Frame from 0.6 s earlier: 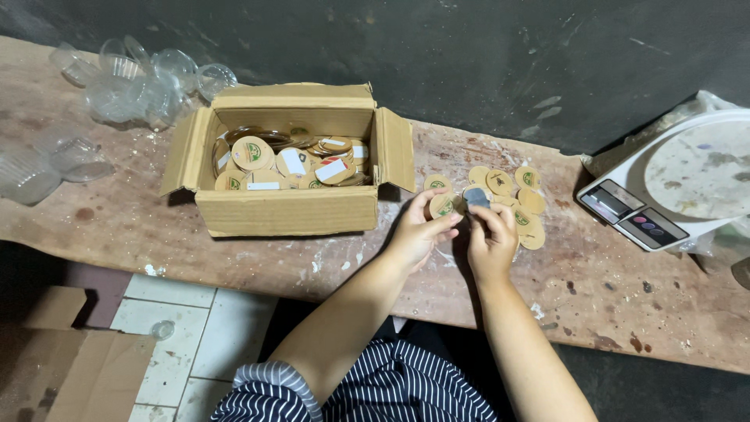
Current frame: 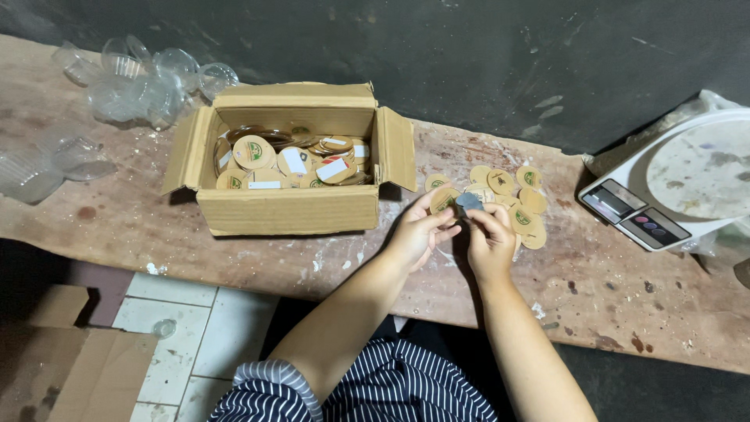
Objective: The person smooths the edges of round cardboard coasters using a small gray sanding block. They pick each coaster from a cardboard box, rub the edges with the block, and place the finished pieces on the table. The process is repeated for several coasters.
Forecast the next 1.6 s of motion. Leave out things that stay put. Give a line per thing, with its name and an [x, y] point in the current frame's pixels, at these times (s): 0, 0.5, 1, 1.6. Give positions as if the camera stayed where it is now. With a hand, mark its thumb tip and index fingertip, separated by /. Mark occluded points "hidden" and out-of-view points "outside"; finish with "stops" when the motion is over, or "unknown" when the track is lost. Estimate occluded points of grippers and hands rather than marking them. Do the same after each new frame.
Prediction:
round cardboard coaster with green logo: [445, 203] [452, 209] [461, 222] [448, 209]
small gray sanding block: [469, 203] [481, 200] [486, 199] [474, 202]
left hand: [457, 210]/[449, 185] [459, 213]/[456, 189] [465, 221]/[463, 196] [452, 210]/[442, 190]
right hand: [467, 214]/[466, 213] [478, 212]/[477, 210] [482, 210]/[483, 208] [471, 214]/[471, 213]

